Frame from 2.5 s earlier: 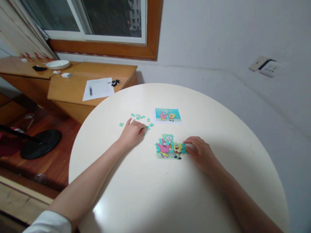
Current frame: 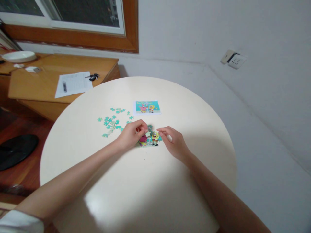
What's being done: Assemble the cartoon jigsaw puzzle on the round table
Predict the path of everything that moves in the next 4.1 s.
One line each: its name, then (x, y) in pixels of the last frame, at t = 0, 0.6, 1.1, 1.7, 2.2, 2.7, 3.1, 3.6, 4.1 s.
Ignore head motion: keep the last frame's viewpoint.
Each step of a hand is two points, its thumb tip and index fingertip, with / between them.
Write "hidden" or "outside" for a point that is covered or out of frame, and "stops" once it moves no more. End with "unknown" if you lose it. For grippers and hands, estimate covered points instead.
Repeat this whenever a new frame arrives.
small pale green jigsaw piece: (148, 128) (155, 135) (153, 138) (153, 139) (153, 137) (155, 135) stops
left hand: (147, 130)/(146, 132) (154, 135)/(152, 138) (155, 136)/(150, 137) (155, 136)/(150, 136) (156, 136)/(151, 136) (154, 137)/(154, 138) (152, 136)/(153, 139) stops
right hand: (161, 133)/(156, 133) (156, 138)/(154, 137) (156, 140)/(152, 137) (155, 141)/(151, 140) (156, 139)/(152, 139) (158, 136)/(154, 137) (157, 136)/(153, 138) (155, 138)/(155, 139) (158, 136)/(154, 138)

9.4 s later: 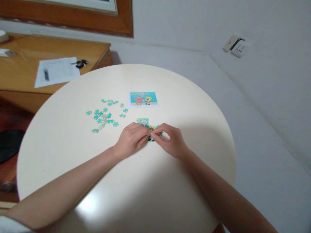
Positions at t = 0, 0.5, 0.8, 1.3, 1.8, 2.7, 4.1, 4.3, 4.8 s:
small pale green jigsaw piece: (152, 134) (153, 133) (152, 134) (152, 133) (153, 132) (158, 131) (159, 137) stops
left hand: (149, 133)/(151, 136) (149, 132)/(150, 135) (150, 133)/(151, 136) (149, 134)/(151, 136) (150, 134)/(152, 136) (150, 133)/(153, 134) (149, 153)/(155, 140) stops
right hand: (152, 135)/(153, 136) (156, 133)/(151, 135) (153, 135)/(152, 136) (153, 133)/(154, 137) (159, 133)/(154, 136) (155, 132)/(159, 138) (159, 136)/(165, 145) stops

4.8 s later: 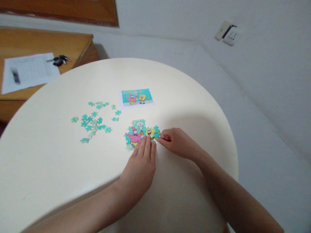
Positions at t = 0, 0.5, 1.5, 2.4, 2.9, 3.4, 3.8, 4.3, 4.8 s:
partly assembled cartoon jigsaw puzzle: (142, 136) (142, 136) (142, 135) (144, 137) (144, 137) (146, 141) (149, 146) (146, 147) (146, 147)
small pale green jigsaw piece: (157, 140) (156, 142) hidden (158, 145) (158, 145) (160, 148) (164, 152) hidden hidden
left hand: (148, 158)/(154, 143) (149, 158)/(154, 143) (160, 150)/(159, 134) (158, 149)/(153, 131) (146, 138)/(145, 129) (140, 139)/(145, 133) (139, 140)/(144, 136) (130, 131)/(129, 130) (130, 131)/(129, 130)
right hand: (157, 139)/(166, 146) (160, 140)/(168, 145) (165, 125)/(159, 124) (163, 126)/(158, 125) (163, 127)/(157, 127) (161, 132)/(154, 134) (162, 132)/(153, 134) (157, 135)/(149, 137) (157, 133)/(148, 133)

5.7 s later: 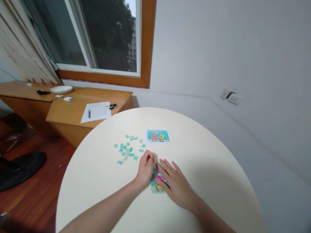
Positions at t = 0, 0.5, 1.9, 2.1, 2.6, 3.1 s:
left hand: (152, 160)/(152, 161) (143, 155)/(145, 156) (133, 150)/(137, 152) stops
right hand: (158, 181)/(156, 165) (158, 179)/(154, 164) (171, 146)/(169, 150) stops

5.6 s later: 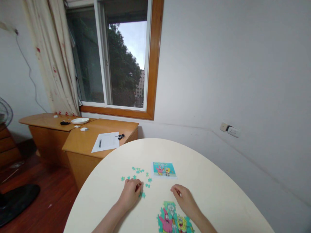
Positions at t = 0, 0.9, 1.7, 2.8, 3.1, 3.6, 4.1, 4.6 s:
small turquoise jigsaw piece: hidden hidden hidden (133, 183) (132, 183) (132, 182) (135, 181) (155, 197)
left hand: (141, 184)/(142, 191) (125, 173)/(128, 172) (134, 183)/(138, 182) (133, 184)/(134, 184) (134, 184)/(133, 183) (133, 185)/(132, 183) (134, 184)/(136, 183) (152, 196)/(153, 200)

